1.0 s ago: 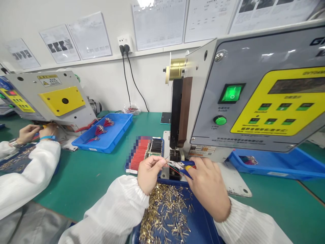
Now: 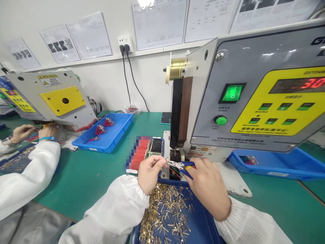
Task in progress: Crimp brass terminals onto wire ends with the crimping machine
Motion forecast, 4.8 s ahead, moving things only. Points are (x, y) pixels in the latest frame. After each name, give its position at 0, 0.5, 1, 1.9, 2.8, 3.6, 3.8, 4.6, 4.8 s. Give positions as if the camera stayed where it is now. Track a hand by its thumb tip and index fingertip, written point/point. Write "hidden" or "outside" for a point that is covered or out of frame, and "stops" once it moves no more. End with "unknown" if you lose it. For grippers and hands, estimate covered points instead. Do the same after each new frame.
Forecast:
right hand: (186, 172)/(189, 173) (187, 172)/(190, 174) (185, 171)/(187, 172) (182, 173)/(184, 173) (181, 170)/(188, 171) (184, 169)/(184, 159) (184, 169)/(184, 160) (186, 171)/(184, 162) (187, 171)/(186, 166)

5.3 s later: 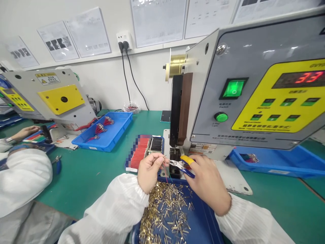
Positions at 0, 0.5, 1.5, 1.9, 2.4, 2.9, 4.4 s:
blue-handled cutting pliers: (186, 168) (186, 169) (186, 168) (202, 175) (246, 194) (292, 214) (292, 214)
red, green and black wire assembly: (167, 168) (170, 170) (170, 167) (170, 166) (174, 177) (175, 177) (171, 152)
left hand: (164, 156)/(165, 158) (165, 157)/(165, 159) (166, 158)/(165, 163) (166, 158)/(165, 163) (170, 164)/(168, 170) (169, 164)/(168, 169) (162, 143)/(165, 145)
right hand: (187, 167)/(182, 158) (186, 168)/(182, 157) (185, 167)/(183, 155) (203, 176)/(201, 171) (229, 190)/(219, 179) (171, 177)/(165, 166) (179, 144)/(180, 151)

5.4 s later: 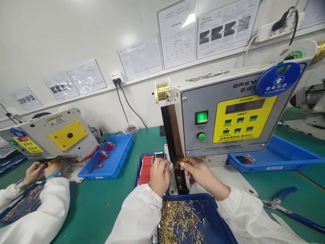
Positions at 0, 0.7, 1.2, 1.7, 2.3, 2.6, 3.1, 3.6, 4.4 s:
red, green and black wire assembly: (174, 168) (175, 170) (201, 174) (199, 175) stops
left hand: (167, 165)/(170, 165) (167, 165)/(170, 166) (168, 164)/(171, 165) (169, 164)/(171, 166) (170, 164)/(172, 166) (170, 165)/(172, 166) (170, 165)/(172, 167) (161, 161)/(163, 159) (146, 163)/(148, 165)
right hand: (180, 162)/(183, 167) (180, 161)/(183, 167) (205, 166)/(203, 169) (188, 195)/(194, 199) (200, 168)/(202, 172) (201, 170)/(201, 172) (197, 237)/(193, 216) (196, 216)/(196, 216) (191, 207)/(195, 213)

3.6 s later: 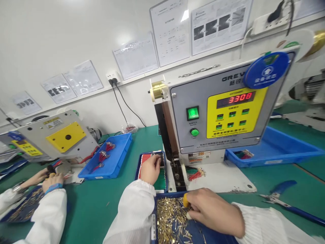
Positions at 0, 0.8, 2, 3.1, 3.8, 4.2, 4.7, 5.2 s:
small brass terminal component: hidden hidden hidden (187, 209) (177, 181) (175, 162) stops
short wire leads: hidden hidden (159, 168) (158, 163) (160, 165) (167, 161) stops
left hand: (159, 160)/(161, 157) (143, 161)/(147, 163) (156, 169)/(160, 172) (156, 162)/(159, 164) (158, 161)/(162, 162) (163, 161)/(166, 160) (164, 163)/(168, 161) (163, 164)/(169, 162)
right hand: (193, 212)/(193, 212) (188, 203)/(191, 209) (193, 213)/(193, 213) (191, 207)/(192, 210) (176, 181)/(175, 177) (178, 166)/(180, 167) (177, 161)/(179, 164) (176, 161)/(179, 163)

